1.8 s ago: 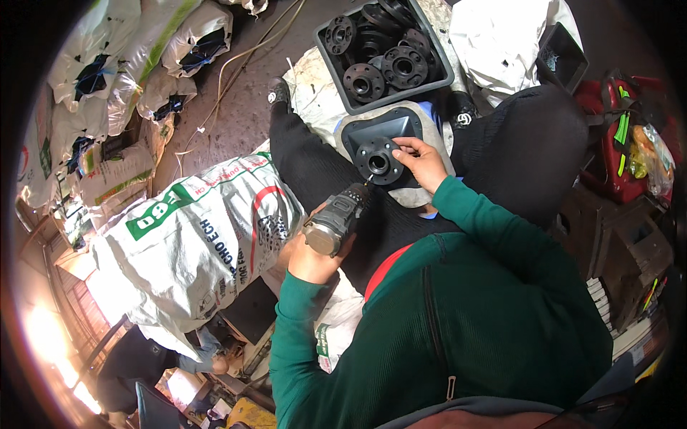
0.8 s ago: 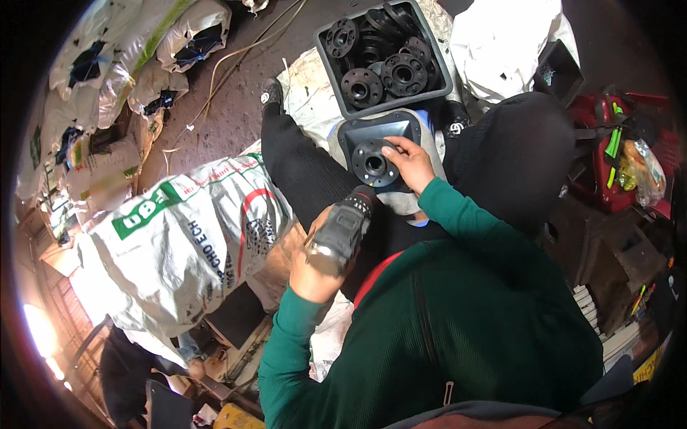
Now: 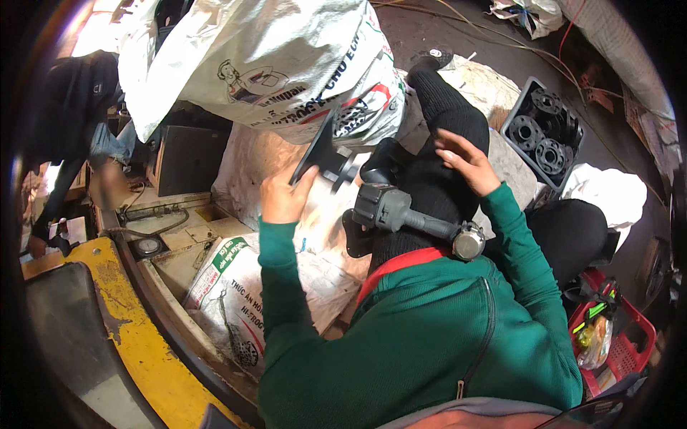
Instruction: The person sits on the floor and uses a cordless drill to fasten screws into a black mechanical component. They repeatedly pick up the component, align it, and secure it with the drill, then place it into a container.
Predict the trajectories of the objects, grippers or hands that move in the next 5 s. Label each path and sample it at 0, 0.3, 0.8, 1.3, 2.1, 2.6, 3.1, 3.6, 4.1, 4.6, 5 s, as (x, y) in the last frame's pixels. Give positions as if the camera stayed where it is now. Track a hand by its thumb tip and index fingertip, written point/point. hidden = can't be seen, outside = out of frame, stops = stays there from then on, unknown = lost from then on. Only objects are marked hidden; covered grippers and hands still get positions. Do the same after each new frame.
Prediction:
black square plastic horn: hidden hidden (196, 12) outside (499, 169) (497, 177) stops
left hand: (311, 178)/(309, 165) (346, 186)/(340, 174) (186, 5)/(175, 15) outside (500, 203)/(509, 195) (462, 204)/(473, 191) (449, 186)/(457, 175) (440, 179)/(442, 171) (445, 179)/(447, 171) stops
right hand: (445, 154)/(440, 133) (454, 152)/(447, 142) (517, 167)/(511, 158) (597, 161)/(598, 153) (567, 124)/(573, 116) (509, 197)/(511, 178) (566, 198)/(575, 188) (581, 228)/(589, 228) (583, 231)/(583, 229) (590, 231)/(594, 231) (599, 232)/(596, 230)

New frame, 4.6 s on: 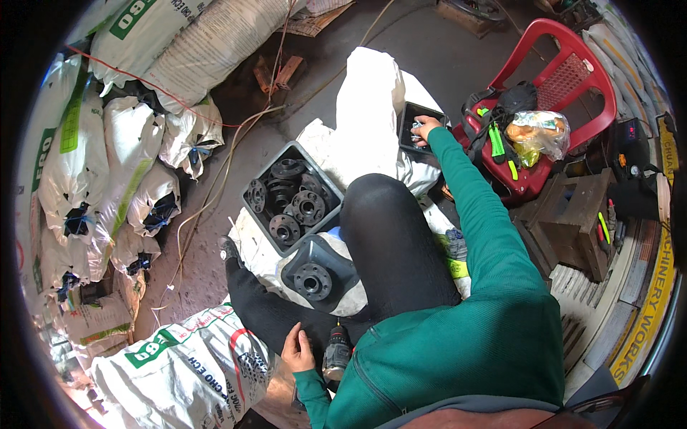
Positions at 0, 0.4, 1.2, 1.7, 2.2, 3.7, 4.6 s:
handful of silver screws: (416, 132) (418, 130) (433, 119) (397, 188) (330, 307) hidden (333, 261)
left hand: (302, 332)/(297, 324) (302, 333)/(299, 325) (304, 331)/(301, 324) (302, 326)/(297, 316) (321, 321)/(315, 316) (293, 285)/(293, 281) (295, 283)/(299, 277)
right hand: (410, 129)/(412, 119) (412, 117)/(411, 117) (437, 108)/(431, 109) (408, 104)/(404, 111) (314, 292)/(316, 308) (312, 275)/(316, 275) (317, 271)/(326, 265)

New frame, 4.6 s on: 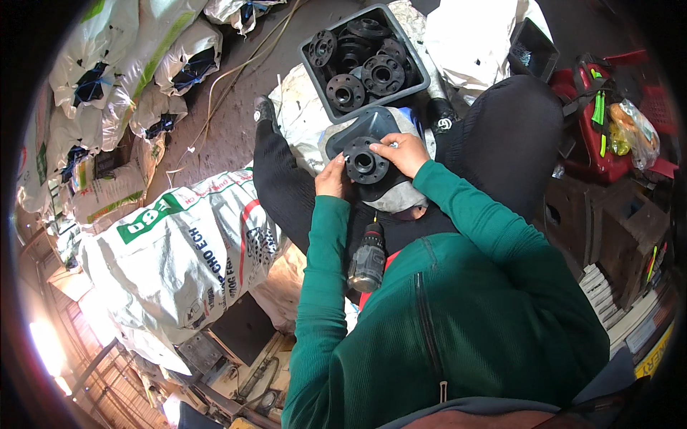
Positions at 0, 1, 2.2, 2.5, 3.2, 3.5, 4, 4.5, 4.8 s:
grey cordless drill: (367, 261) (299, 208) (306, 180) (303, 178) (315, 180) (307, 210) (335, 226) (320, 229) (330, 229)
handful of silver screws: (393, 145) (394, 145) (391, 151) (391, 153) (393, 150) (400, 142) (403, 170) (400, 177) (400, 179)
left hand: (340, 157)/(345, 153) (316, 236)/(302, 207) (314, 208)/(307, 180) (313, 210)/(305, 184) (320, 208)/(315, 174) (325, 238)/(319, 205) (349, 246)/(341, 213) (340, 249)/(332, 227) (346, 252)/(333, 217)
right hand: (371, 150)/(381, 147) (374, 150)/(382, 149) (370, 154)/(379, 153) (371, 154)/(379, 155) (372, 154)/(379, 153) (382, 138)/(380, 139) (396, 147)/(373, 163) (386, 165)/(371, 166) (385, 164)/(368, 169)

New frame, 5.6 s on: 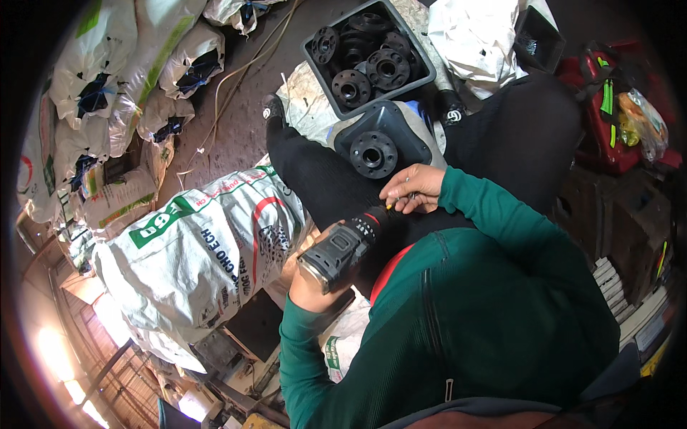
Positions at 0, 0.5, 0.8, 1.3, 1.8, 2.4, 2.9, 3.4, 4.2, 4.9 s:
grey cordless drill: (341, 249) (319, 223) (335, 213) (347, 209) (339, 207) (359, 220) (344, 218) (341, 220) (349, 218) (358, 201)
handful of silver screws: (411, 197) (413, 164) (414, 144) (411, 147) (407, 142) (412, 170) (407, 171) (407, 171) (408, 175) (412, 148)
left hand: (351, 267)/(345, 234) (336, 245)/(327, 225) (344, 236)/(334, 204) (350, 228)/(344, 187) (351, 230)/(339, 204) (376, 241)/(363, 200) (361, 242)/(351, 205) (357, 241)/(350, 208) (357, 235)/(355, 200) (359, 215)/(360, 186)
right hand: (391, 191)/(384, 197) (404, 141)/(398, 149) (390, 145)/(391, 145) (385, 148)/(390, 149) (383, 144)/(388, 142) (408, 127)/(382, 165) (393, 153)/(383, 161) (391, 153)/(387, 157) (391, 156)/(387, 162) (388, 147)/(388, 148)

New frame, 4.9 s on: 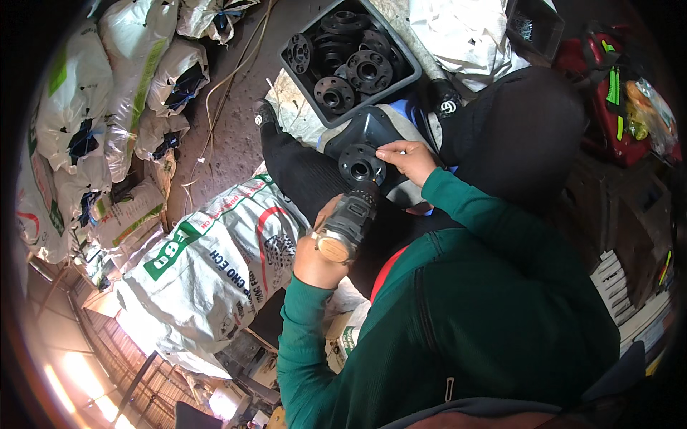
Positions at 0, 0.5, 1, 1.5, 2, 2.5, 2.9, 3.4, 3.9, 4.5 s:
grey cordless drill: (348, 222) (363, 224) (398, 139) (370, 122) (343, 214) (338, 219) (333, 230) (321, 218) (328, 199) (343, 199)
black round flange with holes: (362, 166) (363, 167) (376, 125) (369, 143) (359, 171) (359, 171) (359, 171) (359, 171) (363, 169) (365, 167)
handful of silver screws: (404, 152) (398, 153) (400, 155) (403, 158) (407, 161) (406, 176) (408, 182) (417, 158) hidden hidden
left hand: (350, 235)/(348, 207) (360, 235)/(351, 186) (383, 220)/(357, 180) (378, 209)/(349, 174) (353, 267)/(330, 249) (350, 263)/(335, 243) (346, 271)/(332, 245) (333, 252)/(319, 222) (337, 222)/(326, 195) (341, 214)/(335, 178)
right hand: (378, 155)/(379, 154) (373, 156)/(375, 157) (405, 112)/(402, 108) (405, 100)/(406, 97) (397, 151)/(380, 141) (390, 161)/(378, 164) (387, 170)/(381, 176) (397, 138)/(387, 147) (376, 161)/(380, 158) (374, 164)/(381, 160)

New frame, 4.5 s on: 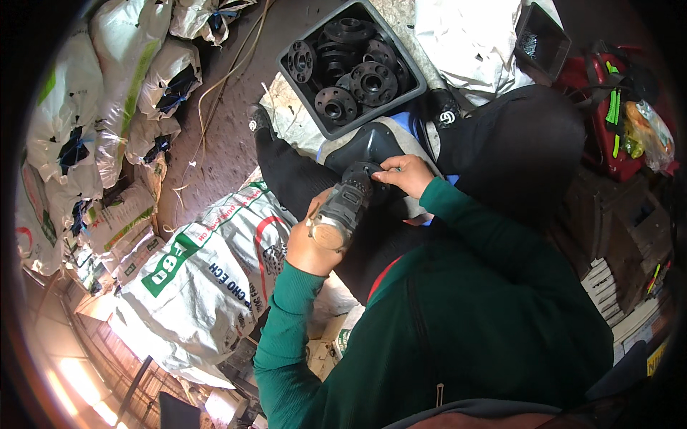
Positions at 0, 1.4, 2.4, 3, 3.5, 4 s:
grey cordless drill: (342, 210) (390, 243) stops
black square plastic horn: hidden hidden hidden hidden (170, 336) (371, 162)
left hand: (347, 232)/(340, 196) (378, 182)/(365, 159) (311, 265)/(305, 263) (166, 321)/(163, 323) (175, 358)/(146, 363) (421, 184)/(419, 156)
right hand: (376, 177)/(382, 173) (394, 150)/(397, 152) (367, 209)/(363, 208) (382, 154)/(376, 156) (388, 62)/(392, 55) (380, 62)/(389, 50)

